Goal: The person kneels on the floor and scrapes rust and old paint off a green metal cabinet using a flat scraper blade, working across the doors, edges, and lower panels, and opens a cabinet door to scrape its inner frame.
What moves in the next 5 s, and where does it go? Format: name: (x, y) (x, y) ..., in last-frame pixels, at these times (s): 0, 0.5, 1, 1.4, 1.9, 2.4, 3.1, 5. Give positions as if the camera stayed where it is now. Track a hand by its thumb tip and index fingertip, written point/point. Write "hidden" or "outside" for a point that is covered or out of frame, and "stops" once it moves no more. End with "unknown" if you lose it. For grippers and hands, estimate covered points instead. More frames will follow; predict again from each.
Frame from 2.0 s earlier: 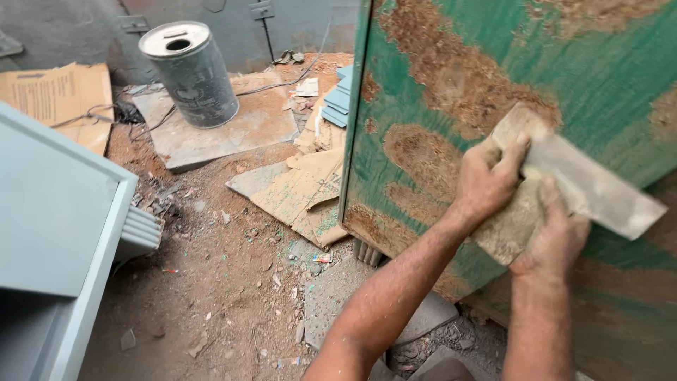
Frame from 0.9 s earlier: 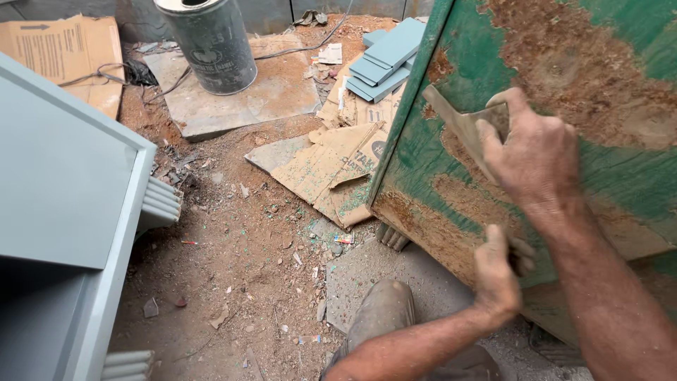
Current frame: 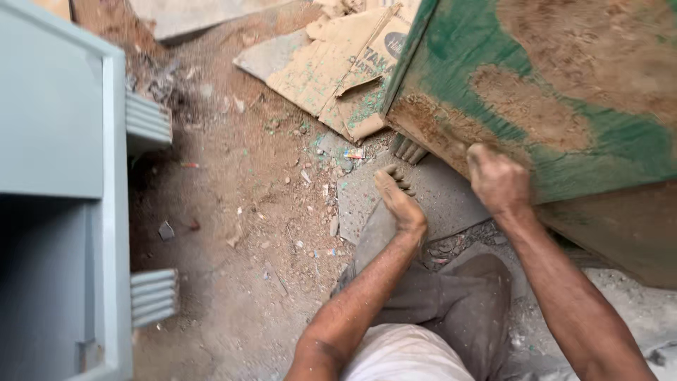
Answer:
flat T-shaped scraper: (460, 146) (481, 175) (500, 168) (512, 252) (565, 319) (570, 330) (571, 353) (509, 319)
rusty green cabinet door: (619, 228) (619, 228) (619, 228) (619, 228) (619, 228) outside outside outside
left hand: (376, 173)/(391, 165) (360, 168)/(376, 158) (386, 160)/(370, 143) (599, 188)/(596, 142) (639, 159)/outside outside outside outside
right hand: (472, 155)/(479, 153) (494, 179)/(498, 181) (500, 183)/(500, 185) (528, 255)/(541, 254) (550, 347)/(559, 341) (564, 326)/(578, 313) (557, 351)/(562, 333) (445, 332)/(490, 323)

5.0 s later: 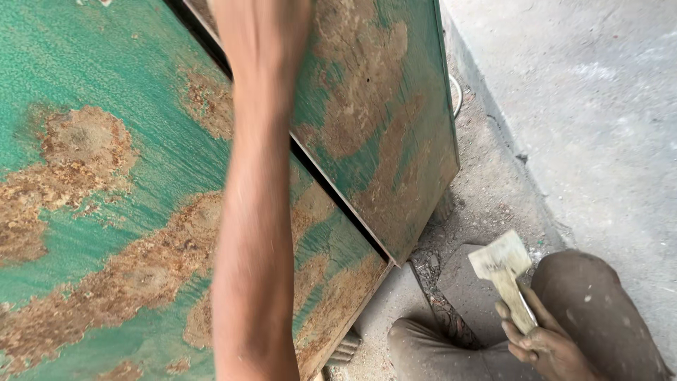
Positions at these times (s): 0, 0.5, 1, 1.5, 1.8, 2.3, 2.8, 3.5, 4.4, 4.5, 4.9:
flat T-shaped scraper: (504, 273) (456, 169) (595, 113) (532, 119) (500, 123) (454, 127) (373, 84) outside outside outside (395, 4)
rusty green cabinet door: (370, 90) (358, 96) (519, 57) (599, 36) (557, 57) (371, 80) (351, 78) (362, 70) stops
left hand: outside (339, 146)/(272, 158) (449, 145)/(441, 124) (657, 57)/(533, 27) (559, 86)/(503, 48) (336, 149)/(313, 127) (323, 129)/(291, 99) (345, 93)/(301, 59) (363, 120)/(302, 93) (360, 127)/(302, 102) (349, 97)/(320, 96)
right hand: (532, 345)/(513, 288) (504, 194)/(486, 182) (609, 138)/(611, 111) (652, 108)/(658, 91) (597, 142)/(606, 120) (483, 165)/(481, 140) (376, 121)/(372, 101) outside (382, 33)/(375, 2) (382, 32)/(374, 2) (410, 27)/(402, 0)

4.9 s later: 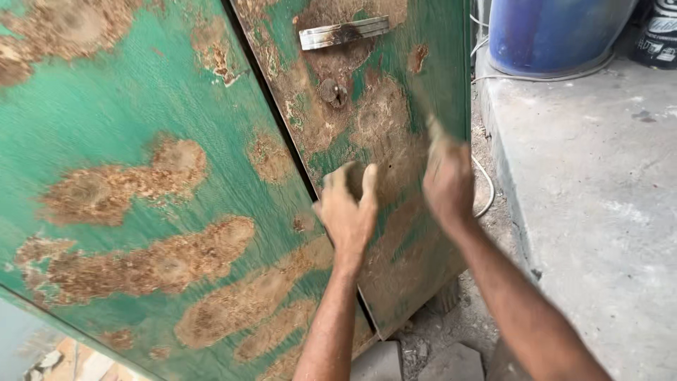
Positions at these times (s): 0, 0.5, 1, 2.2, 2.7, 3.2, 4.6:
flat T-shaped scraper: (429, 119) (385, 169) (377, 126) (373, 253) (375, 247) (367, 202) (425, 167)
left hand: (375, 176)/(354, 169) (373, 160)/(394, 169) (391, 147)/(403, 146) (374, 268)/(370, 279) (365, 253)/(376, 253) (358, 214)/(373, 225) (334, 215)/(315, 218)
right hand: (438, 138)/(436, 117) (417, 211)/(422, 169) (414, 135)/(418, 133) (366, 326)/(382, 281) (366, 275)/(369, 261) (360, 241)/(365, 222) (448, 160)/(448, 132)

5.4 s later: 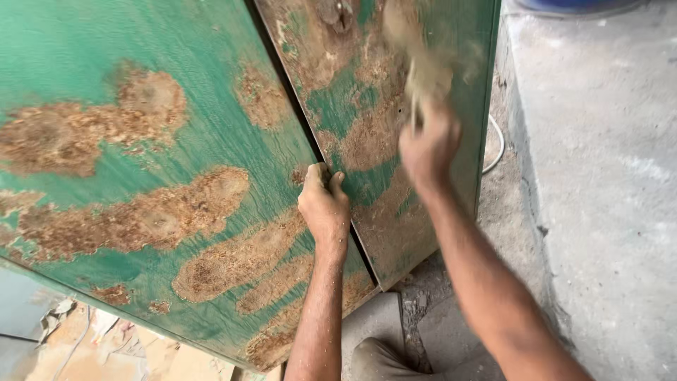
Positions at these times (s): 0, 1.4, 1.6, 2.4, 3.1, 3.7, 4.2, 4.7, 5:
flat T-shaped scraper: (421, 64) (367, 183) (369, 184) (386, 164) (396, 129) (380, 111) (351, 91) (386, 249) (378, 249)
left hand: (336, 174)/(326, 174) (352, 186)/(374, 189) (357, 190)/(380, 191) (384, 162)/(401, 172) (402, 129)/(414, 139) (379, 98)/(390, 98) (365, 115)/(371, 129) (392, 239)/(386, 260) (384, 259)/(382, 286)
right hand: (411, 124)/(408, 98) (394, 208)/(400, 189) (387, 203)/(394, 184) (409, 168)/(409, 158) (420, 135)/(419, 131) (404, 106)/(404, 97) (383, 118)/(376, 120) (391, 287)/(403, 256) (392, 267)/(402, 254)

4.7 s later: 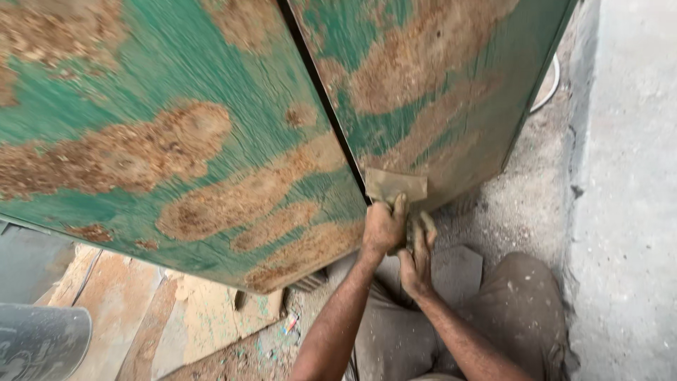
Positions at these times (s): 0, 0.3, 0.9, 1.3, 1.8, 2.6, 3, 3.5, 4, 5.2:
flat T-shaped scraper: (397, 195) (388, 193) (384, 207) (407, 189) (409, 180) (449, 142) (441, 101) (444, 147) (466, 80) (478, 113)
left hand: (404, 186)/(394, 205) (393, 203)/(387, 228) (384, 210)/(387, 223) (399, 203)/(407, 206) (423, 170)/(426, 169) (448, 154)/(453, 150) (441, 139)/(440, 135) (451, 132)/(457, 134) (462, 115)/(462, 127) (465, 212)/(486, 218)
right hand: (396, 235)/(414, 204) (400, 214)/(413, 200) (396, 213)/(399, 199) (414, 197)/(412, 200) (440, 168)/(440, 159) (470, 143)/(468, 136) (451, 139)/(451, 142) (472, 132)/(465, 130) (480, 103)/(466, 111) (510, 117)/(505, 108)

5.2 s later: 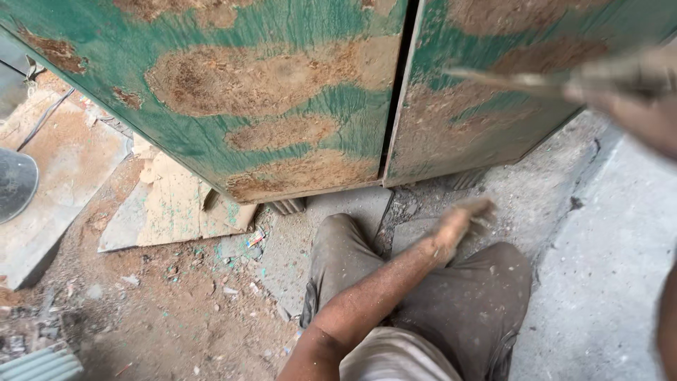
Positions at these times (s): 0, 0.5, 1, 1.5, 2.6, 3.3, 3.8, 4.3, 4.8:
flat T-shaped scraper: (545, 85) (468, 121) (486, 101) (465, 163) (470, 168) (462, 171) (421, 176) (452, 159) (439, 137)
left hand: (474, 187)/(489, 200) (332, 175)/(350, 177) (338, 182)/(354, 183) (440, 196)/(454, 199) (452, 170)/(479, 168) (446, 173)/(468, 172) (421, 183)/(438, 185) (445, 174)/(433, 184) (455, 183)/(429, 135)
right hand: (577, 102)/(576, 89) (469, 134)/(471, 124) (500, 110)/(506, 109) (496, 178)/(503, 182) (486, 178)/(490, 161) (476, 178)/(473, 162) (447, 179)/(451, 184) (444, 201)/(471, 174) (399, 162)/(424, 148)

